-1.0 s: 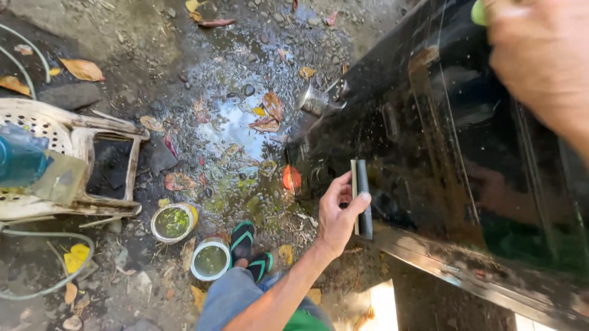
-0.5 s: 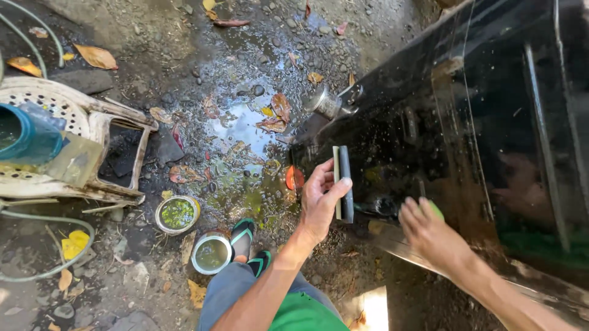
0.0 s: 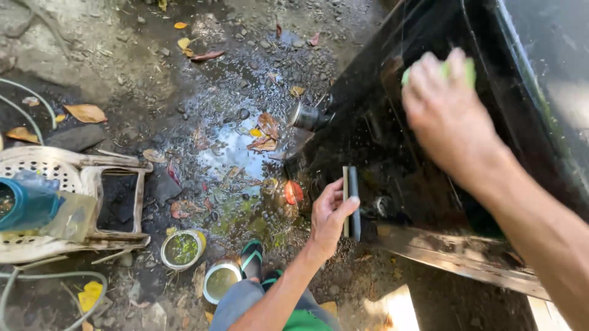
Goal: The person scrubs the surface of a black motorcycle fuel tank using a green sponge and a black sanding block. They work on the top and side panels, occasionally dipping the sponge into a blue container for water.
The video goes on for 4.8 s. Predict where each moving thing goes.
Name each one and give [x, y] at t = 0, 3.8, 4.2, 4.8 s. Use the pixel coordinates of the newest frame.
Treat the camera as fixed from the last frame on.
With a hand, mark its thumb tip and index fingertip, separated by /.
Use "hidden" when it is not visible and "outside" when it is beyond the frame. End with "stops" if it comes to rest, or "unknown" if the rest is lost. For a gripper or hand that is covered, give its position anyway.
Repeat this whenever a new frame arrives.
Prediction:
green sponge: [442, 74] hidden [116, 158] [441, 77]
black sanding block: [352, 202] hidden hidden [408, 95]
right hand: [422, 114]/[410, 90] outside [124, 173]/[105, 152] [442, 102]/[442, 96]

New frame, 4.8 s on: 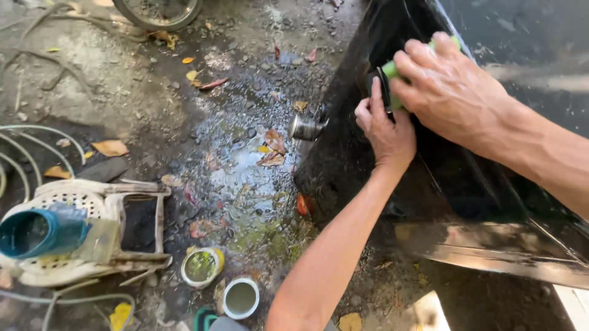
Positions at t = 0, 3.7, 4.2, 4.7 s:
green sponge: [405, 69] hidden hidden [443, 254]
black sanding block: [384, 92] outside [21, 192] [112, 121]
blue plastic container: [42, 232] [42, 232] [42, 232] [146, 161]
left hand: [396, 103]/[373, 80] outside unknown

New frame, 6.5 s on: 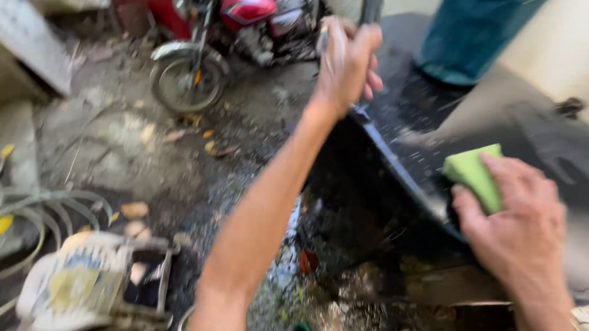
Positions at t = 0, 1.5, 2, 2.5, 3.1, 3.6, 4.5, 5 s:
green sponge: [477, 175] [501, 190] [506, 193] [506, 201] [525, 180] [445, 255] [398, 268] [465, 329]
black sanding block: [370, 15] [462, 270] [485, 295] [472, 326] [488, 305] outside outside outside
left hand: [375, 30]/[357, 39] [464, 287]/[459, 281] [486, 315]/[487, 305] [489, 330]/[487, 327] [502, 325]/[488, 314] outside/[417, 321] outside outside
right hand: [458, 198]/[482, 156] [510, 205]/[504, 175] [515, 192]/[514, 174] [529, 216]/[506, 194] [522, 188]/[524, 174] [467, 252]/[445, 251] [400, 291]/[379, 267] outside

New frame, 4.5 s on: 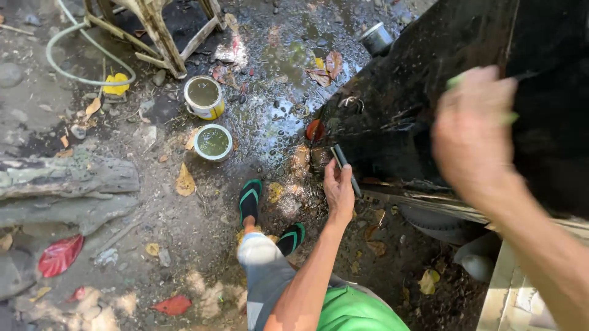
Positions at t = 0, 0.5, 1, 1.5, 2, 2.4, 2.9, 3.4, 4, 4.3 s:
green sponge: [479, 97] [412, 239] outside [508, 205] outside outside outside [556, 242] [564, 226] [548, 225]
black sanding block: [347, 170] [373, 175] outside outside outside outside outside outside outside outside
left hand: [346, 167]/[338, 157] [380, 175]/[374, 154] outside outside outside outside outside outside outside outside
right hand: [453, 123]/[459, 86] [402, 247]/[410, 242] outside [482, 202]/[513, 215] [574, 216]/outside outside outside [534, 232]/[557, 239] [559, 230]/[566, 227] [527, 221]/[551, 227]

